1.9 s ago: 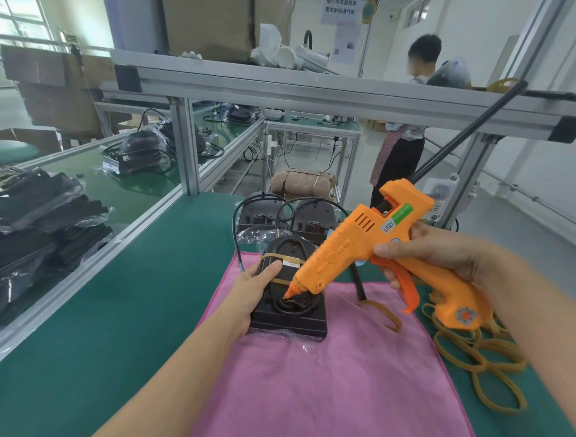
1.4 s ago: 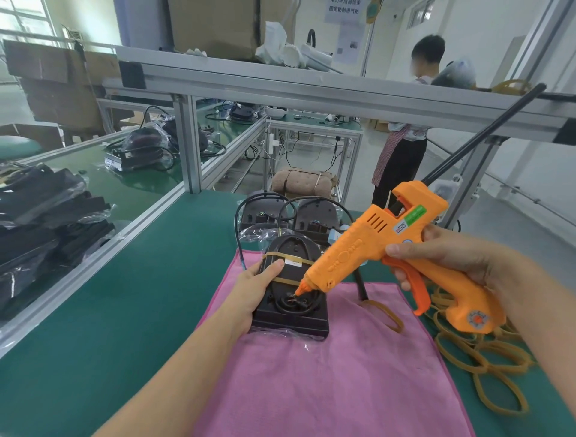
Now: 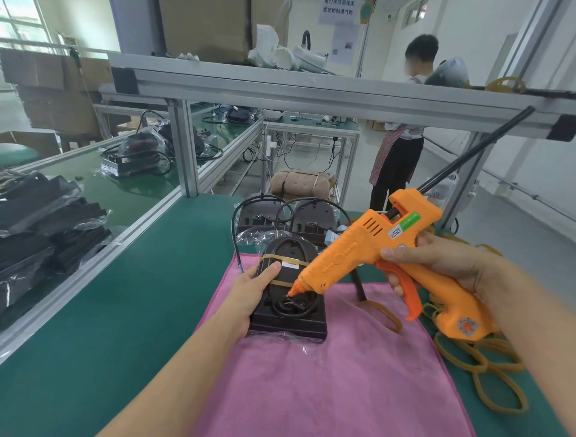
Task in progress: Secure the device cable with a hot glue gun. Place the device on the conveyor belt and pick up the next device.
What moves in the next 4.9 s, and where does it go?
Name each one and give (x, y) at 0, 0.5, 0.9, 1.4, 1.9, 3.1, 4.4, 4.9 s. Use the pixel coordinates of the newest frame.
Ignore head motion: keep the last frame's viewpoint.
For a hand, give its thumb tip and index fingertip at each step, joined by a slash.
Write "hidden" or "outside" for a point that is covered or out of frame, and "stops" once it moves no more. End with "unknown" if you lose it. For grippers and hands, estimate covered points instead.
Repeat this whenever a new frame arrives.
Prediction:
orange hot glue gun: (389, 241) (392, 246) (391, 263) (390, 280) (382, 286) (387, 282) stops
black device with cable: (290, 288) (289, 287) (281, 274) (298, 261) (313, 262) outside outside outside
left hand: (280, 265)/(284, 268) (280, 264)/(283, 266) (265, 266)/(264, 254) (282, 250)/(270, 228) (302, 253)/(282, 225) outside (75, 200)/(55, 182) (230, 222)/(217, 220)

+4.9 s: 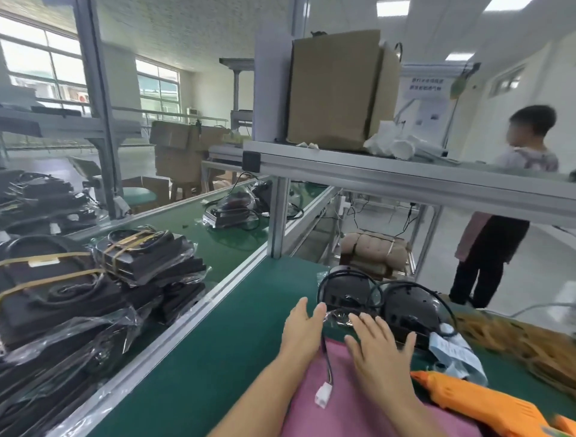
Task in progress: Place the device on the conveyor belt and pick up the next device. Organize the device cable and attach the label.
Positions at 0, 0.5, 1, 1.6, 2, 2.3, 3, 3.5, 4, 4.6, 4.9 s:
orange hot glue gun: (500, 408) (500, 408) (500, 408) (500, 408) (500, 408) (500, 408) (561, 433) outside stops
black device with cable: (348, 294) (352, 295) (353, 296) (368, 292) (433, 384) (411, 382) (395, 356) (418, 396) (428, 411) (424, 415) (418, 414)
left hand: (323, 303)/(306, 295) (338, 291)/(329, 302) (356, 291)/(352, 297) (353, 301)/(361, 304) (416, 394)/(422, 394) (387, 392)/(399, 396) (374, 356)/(382, 359) (399, 393)/(403, 398) (418, 408)/(398, 376) (413, 430)/(400, 379) (399, 364)/(376, 334)
right hand: (349, 327)/(351, 305) (365, 356)/(373, 326) (347, 403)/(358, 365) (424, 329)/(414, 317) (479, 436)/(471, 411) (472, 424)/(454, 396) (539, 423)/(534, 388) (458, 426)/(460, 422) (474, 422)/(468, 386) (445, 420)/(431, 385) (447, 406)/(441, 376)

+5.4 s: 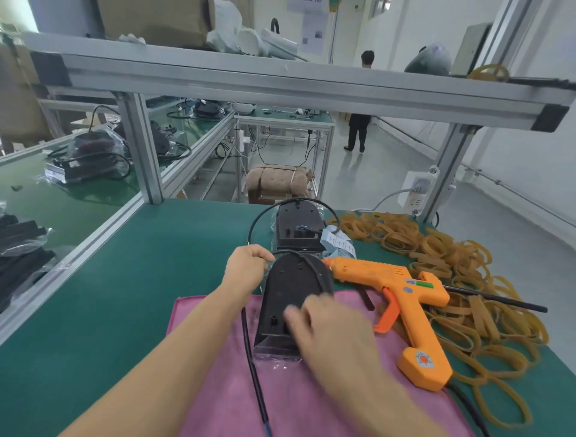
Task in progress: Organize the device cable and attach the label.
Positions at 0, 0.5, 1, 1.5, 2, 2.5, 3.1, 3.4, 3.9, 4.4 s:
black device with cable: (292, 299) (295, 306) (293, 304) (292, 305) (295, 302) (297, 300) (300, 302) stops
left hand: (257, 269)/(273, 263) (258, 274)/(267, 266) (264, 253)/(275, 247) (258, 262)/(268, 256) (292, 336)/(273, 272) (289, 336)/(288, 316) (296, 306)/(299, 287) (284, 264)/(277, 242) (283, 258)/(286, 246) (298, 268)/(295, 259)
right hand: (283, 304)/(299, 305) (364, 367)/(326, 353) (290, 335)/(304, 281) (297, 329)/(290, 312) (313, 345)/(306, 340) (330, 352)/(316, 349) (319, 281)/(329, 294) (315, 279)/(308, 263) (312, 271)/(302, 252) (328, 289)/(322, 288)

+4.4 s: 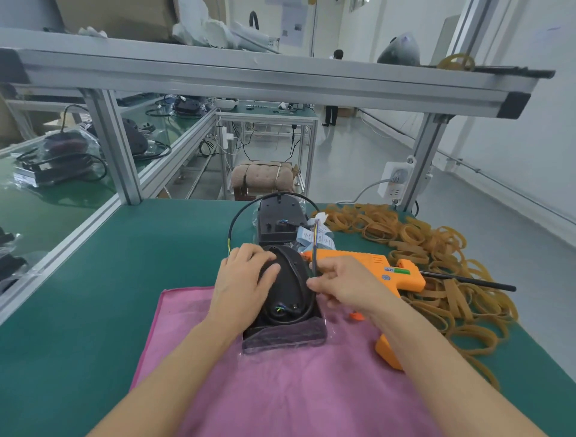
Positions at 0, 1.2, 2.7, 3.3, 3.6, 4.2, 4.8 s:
black device with cable: (285, 297) (279, 331) (283, 329) (283, 329) (283, 329) (283, 329) (280, 341)
strip of label backing paper: (315, 237) (315, 237) (321, 235) (328, 239) (330, 237) (320, 237) (320, 237)
small white label: hidden hidden hidden hidden (333, 236) (289, 286) (281, 300)
left hand: (277, 262)/(274, 253) (269, 288)/(258, 298) (319, 249)/(325, 238) (327, 245)/(335, 240) (335, 238)/(334, 243) (277, 248)/(282, 235) (280, 303)/(277, 273)
right hand: (307, 281)/(301, 280) (299, 328)/(308, 309) (323, 228)/(323, 233) (337, 245)/(332, 238) (331, 238)/(331, 241) (285, 285)/(297, 295) (272, 298)/(291, 307)

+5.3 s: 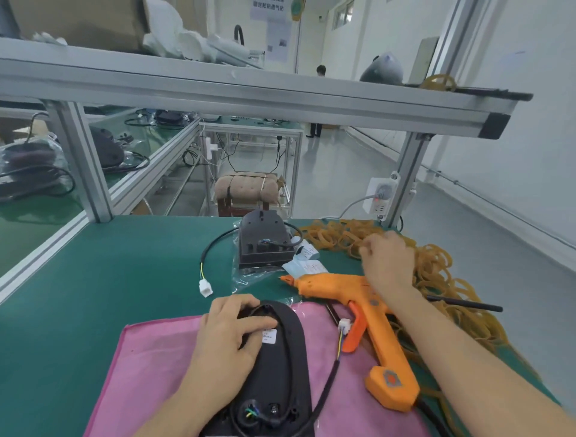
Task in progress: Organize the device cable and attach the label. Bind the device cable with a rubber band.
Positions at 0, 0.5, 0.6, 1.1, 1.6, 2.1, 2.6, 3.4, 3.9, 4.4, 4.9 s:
black device with cable: (270, 374) (273, 366) (270, 367) (265, 387) (265, 387) (261, 386) (260, 385) (255, 390) (259, 378) (262, 375) (266, 348)
small white label: (268, 336) (268, 336) (268, 336) (268, 336) (268, 336) (266, 336) (265, 334) (261, 335) (258, 336) (267, 333) (268, 305)
tan rubber band: hidden hidden hidden (315, 297) (308, 300) (295, 344) (287, 339) (268, 324) (251, 311) (237, 360) (256, 325)
left hand: (260, 329)/(280, 326) (260, 327)/(281, 325) (260, 327)/(282, 325) (300, 282)/(305, 251) (305, 265)/(317, 262) (258, 333)/(238, 342) (253, 325)/(239, 315) (309, 289)/(293, 279) (222, 247)/(238, 242) (210, 321)/(203, 314) (259, 362)/(260, 324)
right hand: (365, 244)/(368, 247) (384, 258)/(400, 268) (389, 261)/(400, 271) (319, 273)/(321, 289) (293, 304)/(282, 293) (269, 338)/(309, 340) (263, 337)/(285, 337) (263, 336)/(259, 315) (262, 338)/(257, 283) (269, 337)/(268, 284) (268, 292)/(275, 278)

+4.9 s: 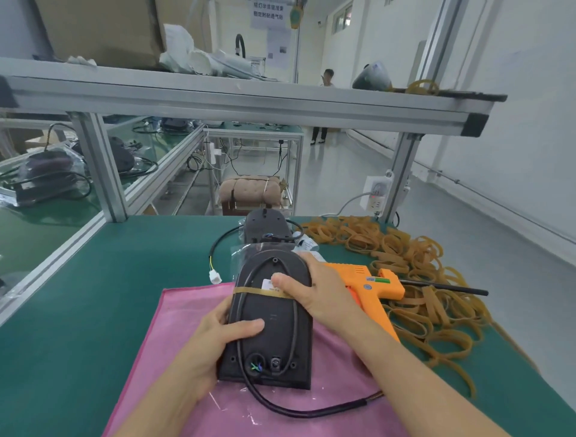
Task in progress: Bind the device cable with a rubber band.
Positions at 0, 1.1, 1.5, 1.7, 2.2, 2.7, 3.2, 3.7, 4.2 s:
black device with cable: (270, 320) (273, 323) (274, 337) (274, 337) (266, 327) (268, 327) (265, 324) (264, 322) (269, 307)
small white label: (271, 286) hidden hidden hidden (262, 296) (262, 296) (262, 296) (260, 295) (274, 278)
tan rubber band: (261, 292) (261, 305) (261, 305) (261, 305) (261, 305) (261, 305) (261, 305) (252, 301) (266, 285)
tan rubber band: hidden (357, 247) (318, 281) (311, 291) (324, 399) (318, 309) (304, 305) (308, 326) (312, 323)
left hand: (264, 333)/(265, 305) (268, 283)/(272, 264) (308, 274)/(326, 265) (305, 273)/(320, 271) (275, 360)/(272, 309) (285, 357)/(280, 332) (279, 354)/(294, 347) (240, 327)/(240, 348) (254, 324)/(251, 296)
right hand: (271, 274)/(277, 264) (355, 238)/(355, 242) (326, 259)/(328, 271) (303, 288)/(291, 300) (304, 403)/(292, 375) (300, 316)/(292, 305) (280, 315)/(292, 318) (281, 319)/(326, 337) (277, 328)/(280, 323)

